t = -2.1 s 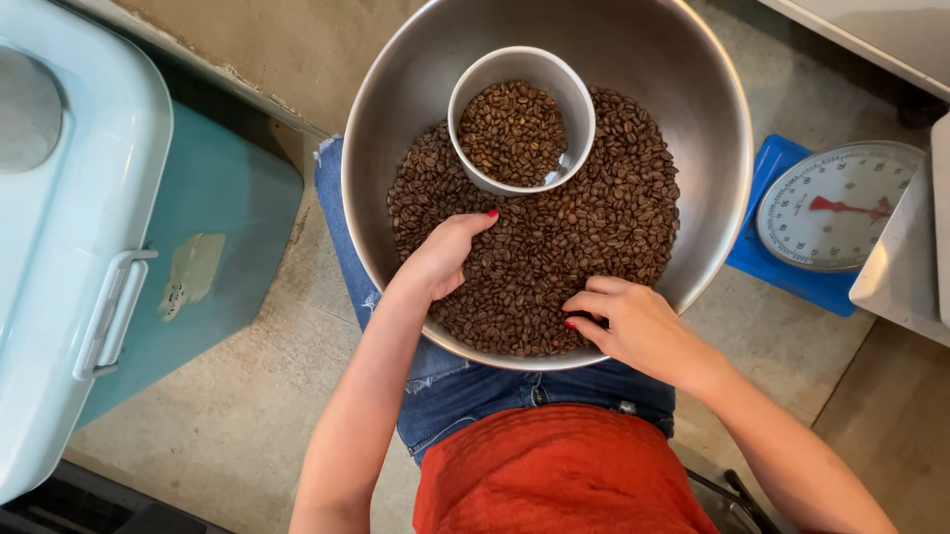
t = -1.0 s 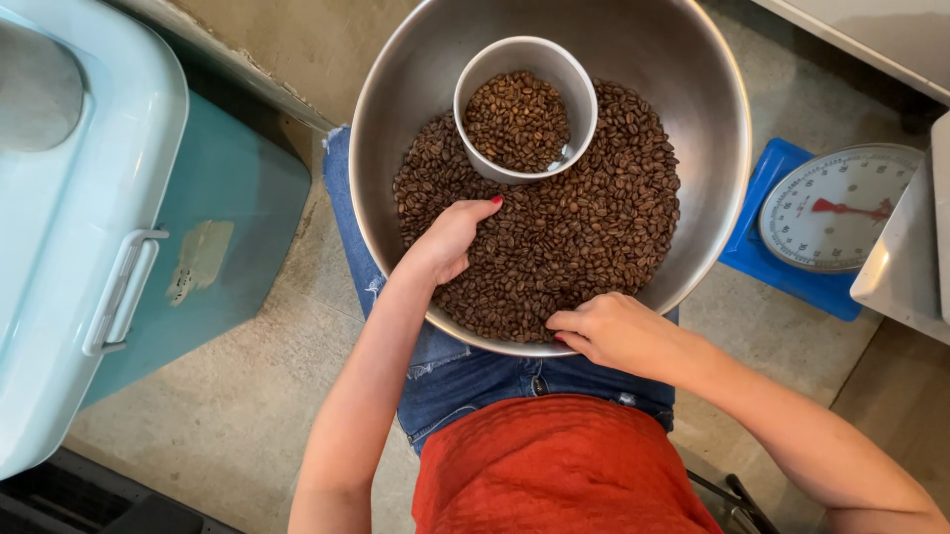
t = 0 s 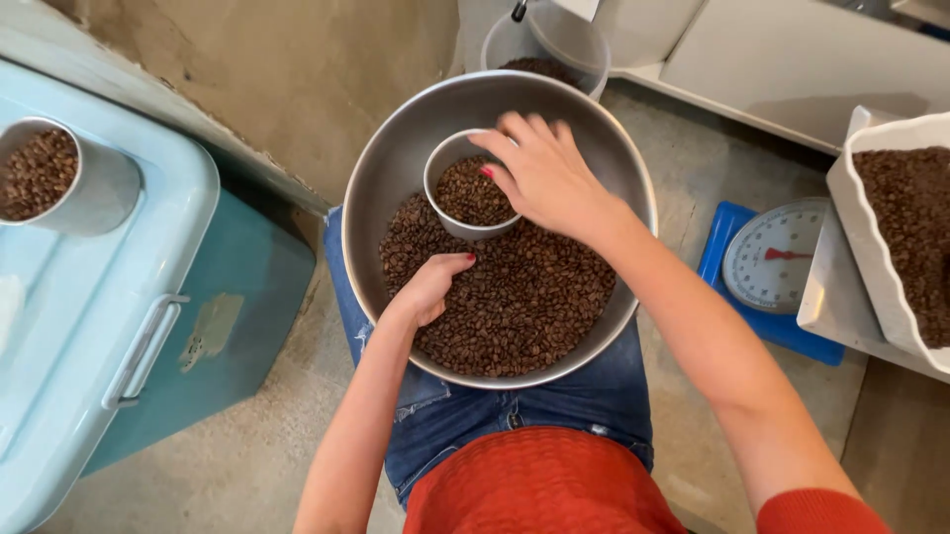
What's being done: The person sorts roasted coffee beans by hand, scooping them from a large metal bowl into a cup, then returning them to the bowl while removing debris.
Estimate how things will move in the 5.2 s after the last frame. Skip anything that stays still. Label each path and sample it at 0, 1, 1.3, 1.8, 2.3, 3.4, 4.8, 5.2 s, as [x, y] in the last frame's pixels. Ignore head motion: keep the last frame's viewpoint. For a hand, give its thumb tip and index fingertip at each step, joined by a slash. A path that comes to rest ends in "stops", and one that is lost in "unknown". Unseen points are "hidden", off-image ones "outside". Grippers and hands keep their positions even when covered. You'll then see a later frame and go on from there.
handful of roasted coffee beans: hidden [510, 289] [494, 296] [493, 293] [492, 292] [489, 300] [486, 312] [485, 311]
left hand: [487, 249]/[477, 252] [498, 316]/[485, 266] [497, 317]/[485, 272] [496, 310]/[482, 269] [495, 311]/[483, 273] [501, 311]/[478, 277] [470, 290]/[487, 283] [469, 287]/[488, 284]
right hand: [494, 171]/[480, 144] [539, 309]/[516, 259] [526, 308]/[511, 294] [519, 314]/[513, 310] [507, 313]/[511, 313] [503, 328]/[483, 280] [559, 276]/[544, 266] [570, 273]/[556, 261]

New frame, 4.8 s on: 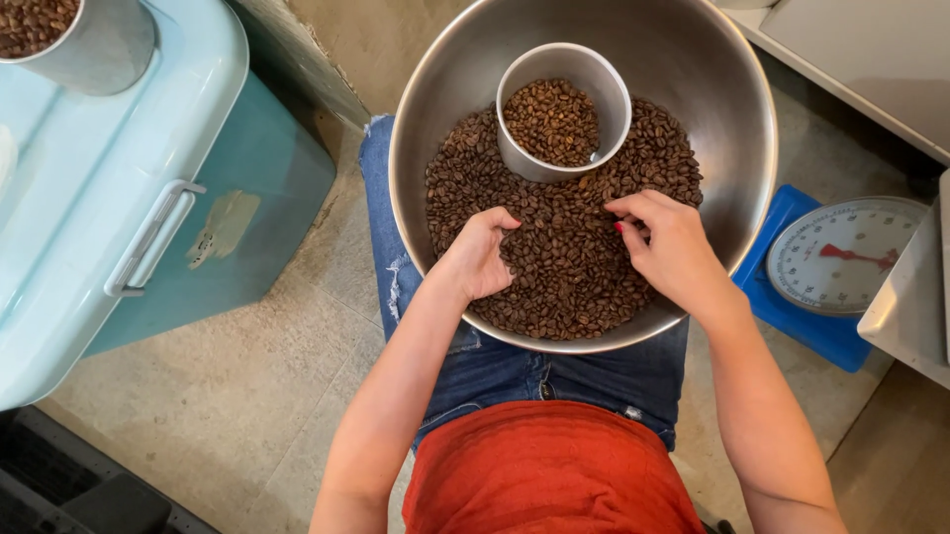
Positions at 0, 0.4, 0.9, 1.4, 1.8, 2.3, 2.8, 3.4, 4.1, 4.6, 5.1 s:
left hand: [521, 224]/[534, 223] [520, 221]/[537, 222] [517, 217]/[548, 221] [515, 216]/[543, 220] [508, 216]/[529, 220] [513, 215]/[534, 224] [508, 208]/[525, 219] [511, 211]/[537, 224] [512, 211]/[541, 225] [516, 211]/[546, 225] [521, 210]/[543, 223]
right hand: [626, 225]/[611, 210] [638, 223]/[623, 208] [638, 222]/[626, 206] [621, 207]/[613, 197] [558, 227]/[537, 212] [597, 265]/[591, 262] [568, 227]/[564, 221] [577, 212]/[567, 213] [568, 254]/[550, 254] [536, 282]/[535, 281] [564, 260]/[551, 261]

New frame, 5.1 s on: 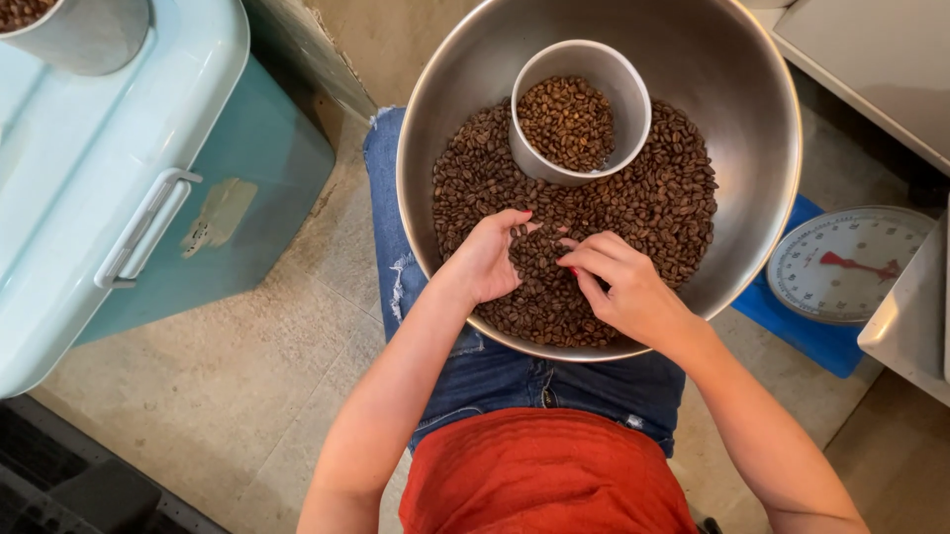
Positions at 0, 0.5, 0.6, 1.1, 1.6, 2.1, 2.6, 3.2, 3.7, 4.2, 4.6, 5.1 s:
right hand: [576, 263]/[563, 264] [601, 252]/[585, 251] [623, 239]/[603, 236] [537, 328]/[539, 315] [549, 312]/[555, 317] [524, 326]/[516, 329] [516, 338]/[524, 332] [604, 250]/[581, 249] [646, 219]/[624, 229] [693, 229]/[677, 219] [655, 241]/[644, 228] [694, 233]/[680, 253]

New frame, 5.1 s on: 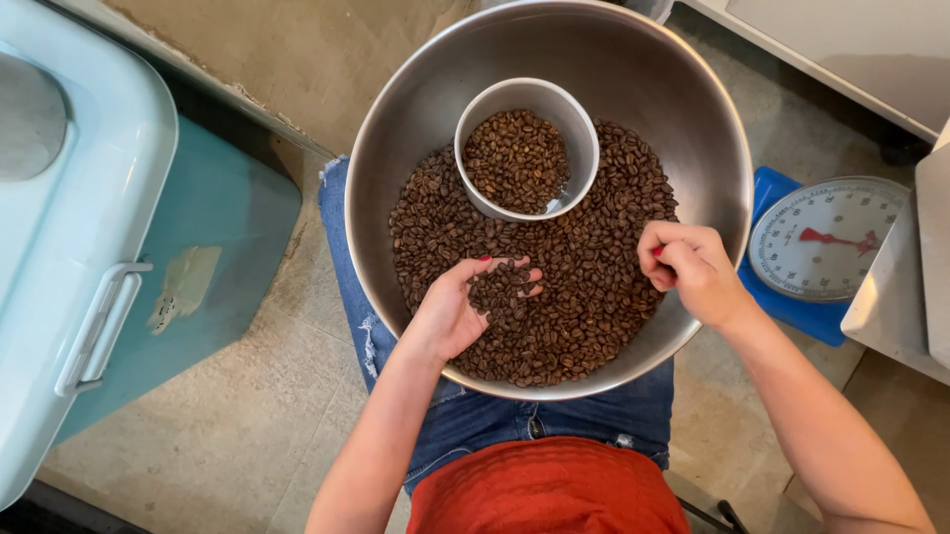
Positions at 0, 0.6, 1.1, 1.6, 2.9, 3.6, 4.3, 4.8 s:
left hand: [485, 259]/[523, 259] [488, 264]/[527, 262] [488, 265]/[528, 263] [491, 268]/[530, 265] [482, 248]/[480, 234] [498, 226]/[483, 234] [493, 242]/[514, 253] [500, 243]/[523, 254]
right hand: [653, 252]/[642, 273] [614, 266]/[603, 264] [608, 270]/[591, 269] [588, 271]/[579, 266] [665, 225]/[627, 209] [604, 272]/[590, 267] [583, 184]/[550, 171] [545, 252]/[531, 241]

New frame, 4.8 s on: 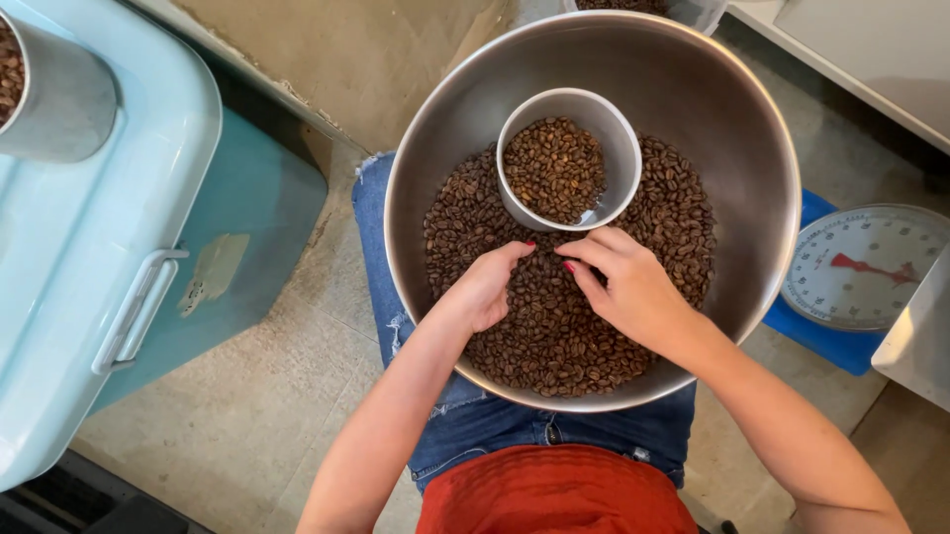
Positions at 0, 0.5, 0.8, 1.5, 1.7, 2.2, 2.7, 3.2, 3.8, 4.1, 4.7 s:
left hand: [525, 248]/[547, 260] [530, 233]/[515, 247] [506, 236]/[519, 245] [499, 243]/[512, 248] stops
right hand: [575, 261]/[561, 249] [631, 269]/[625, 245] [548, 305]/[541, 255] [645, 249]/[645, 246] [637, 247]/[635, 241] [656, 248]/[657, 271] [602, 313]/[580, 302] [665, 238]/[657, 215] [575, 314]/[566, 303] [573, 308]/[568, 312] [660, 245]/[648, 243]

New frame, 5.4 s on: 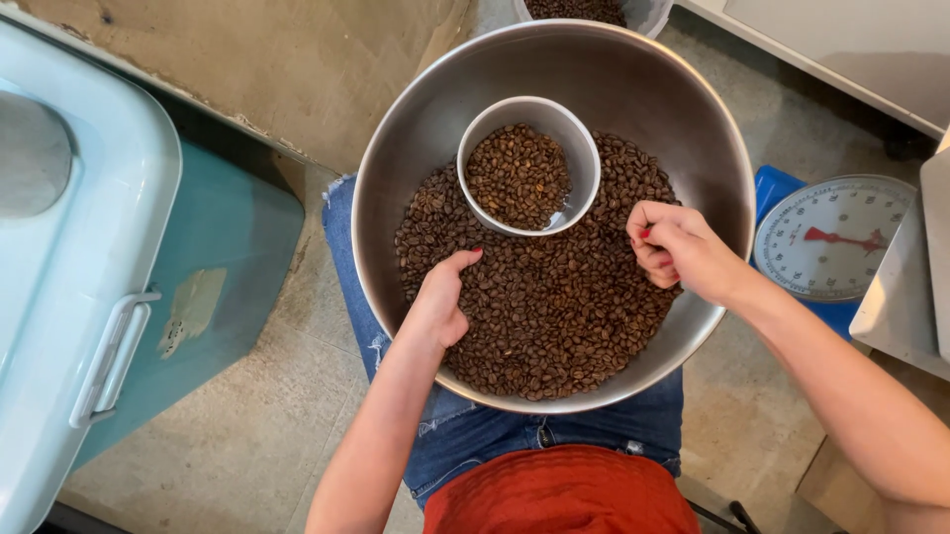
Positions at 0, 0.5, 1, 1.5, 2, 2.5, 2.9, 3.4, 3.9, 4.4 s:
left hand: [472, 258]/[488, 259] [473, 256]/[489, 257] [473, 258]/[491, 260] [469, 290]/[475, 297] [438, 305]/[458, 305] [438, 309]/[463, 306] [446, 304]/[470, 296] [452, 313]/[471, 308] [443, 314]/[462, 305] [444, 314]/[468, 297]
right hand: [643, 232]/[635, 245] [628, 265]/[607, 268] [598, 279]/[583, 289] [526, 233]/[503, 232] [522, 314]/[517, 258] [506, 339]/[469, 286] [515, 320]/[468, 291] [510, 337]/[464, 330] [474, 381]/[444, 367] [537, 330]/[520, 292]

